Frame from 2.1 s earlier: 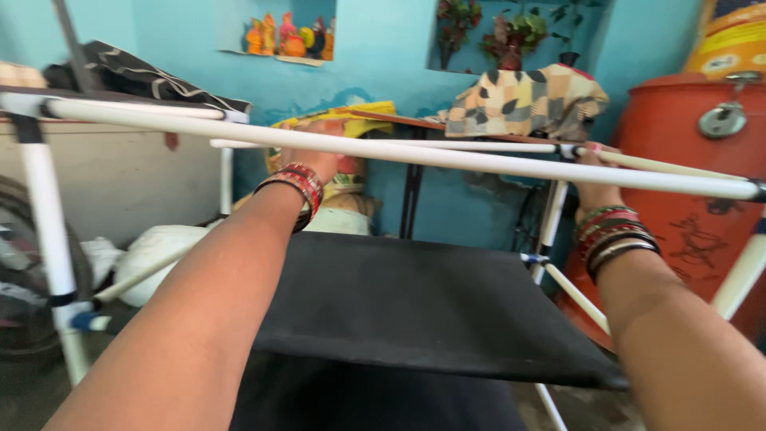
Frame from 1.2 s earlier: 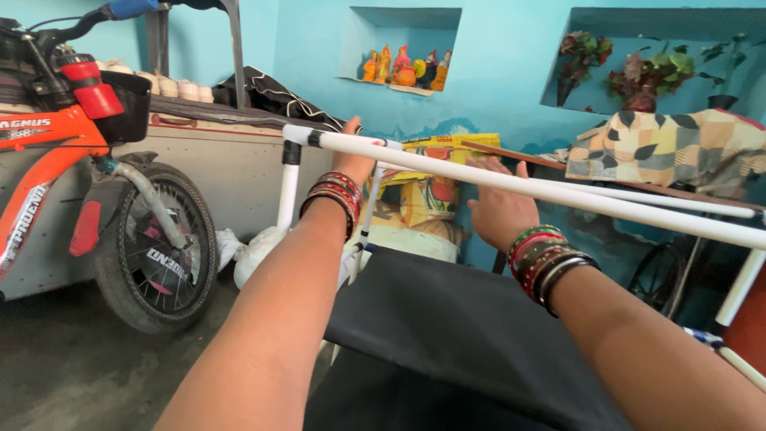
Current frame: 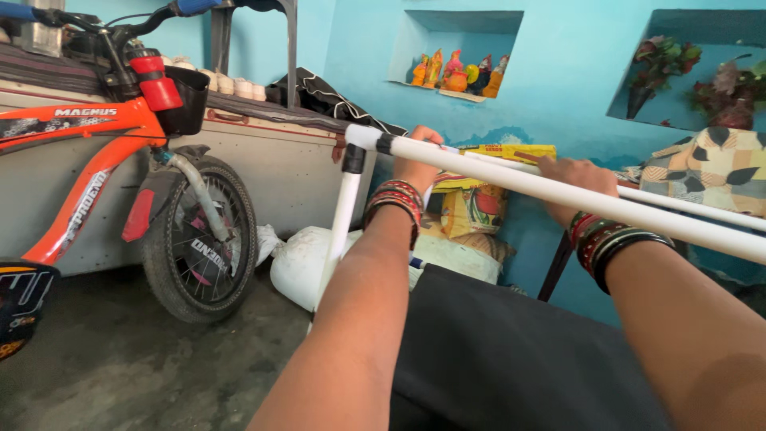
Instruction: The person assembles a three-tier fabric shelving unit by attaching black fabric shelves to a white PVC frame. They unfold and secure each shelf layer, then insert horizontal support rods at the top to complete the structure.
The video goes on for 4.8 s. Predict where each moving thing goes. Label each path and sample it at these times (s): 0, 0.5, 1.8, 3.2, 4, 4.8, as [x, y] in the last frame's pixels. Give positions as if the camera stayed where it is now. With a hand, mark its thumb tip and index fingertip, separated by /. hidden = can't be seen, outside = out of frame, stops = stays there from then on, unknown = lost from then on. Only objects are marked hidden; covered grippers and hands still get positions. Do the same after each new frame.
white PVC support rod: [610, 188] [616, 193] hidden [581, 191] hidden hidden
white PVC rack with black fabric shelves: [515, 353] [507, 355] [510, 353] [519, 358] [533, 364] [555, 371]
left hand: [441, 148]/[434, 140] [450, 154]/[450, 147] [457, 154]/[446, 155] [447, 153]/[443, 156] [449, 153]/[444, 156] [447, 154]/[450, 154]
right hand: [544, 182]/[547, 176] [548, 182]/[549, 176] [553, 175]/[549, 171] [573, 195]/[588, 189] [605, 196]/[613, 194] [665, 206]/[655, 199]

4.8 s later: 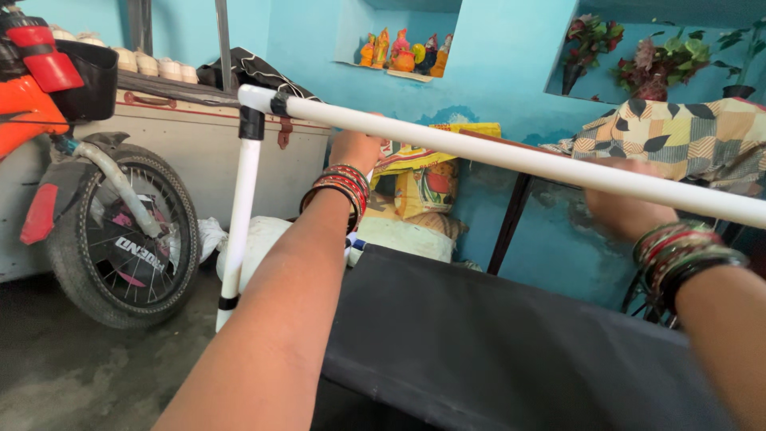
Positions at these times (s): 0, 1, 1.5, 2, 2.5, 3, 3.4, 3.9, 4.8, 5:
white PVC rack with black fabric shelves: [491, 341] outside outside [524, 418] [505, 417] outside [482, 424] outside stops
left hand: [382, 130]/[385, 130] [330, 162]/[331, 164] [245, 63]/[247, 67] [306, 56]/[332, 100] [231, 108]/[269, 116] [225, 231]/[289, 245] [226, 268]/[274, 284] [176, 360]/[213, 354] [164, 416]/[213, 420] outside/[179, 429]
right hand: [588, 174]/[580, 167] [572, 274]/[520, 216] outside outside outside outside outside outside outside outside

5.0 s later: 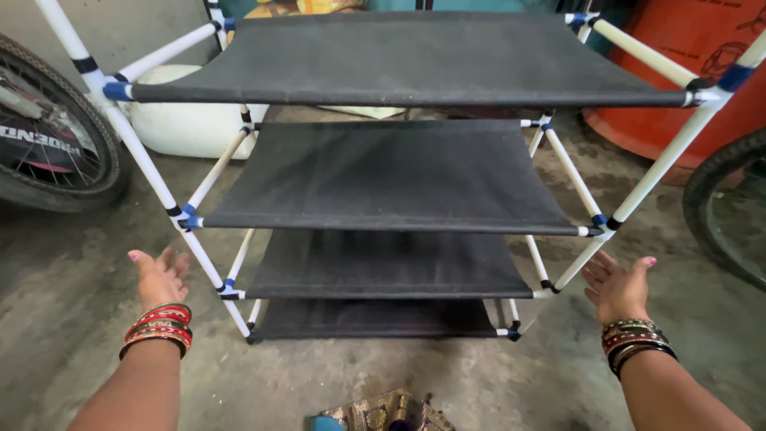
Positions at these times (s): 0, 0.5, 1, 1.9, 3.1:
white PVC rack with black fabric shelves: [389, 174] [383, 175] [388, 173] [396, 190] [396, 171]
left hand: [130, 255]/[171, 251] [169, 256]/[204, 251] [196, 284]/[240, 295] [86, 154]/[146, 147] outside
right hand: [650, 254]/[592, 253] [586, 258]/[541, 259] [572, 278]/[532, 284] [719, 186]/[642, 178] outside

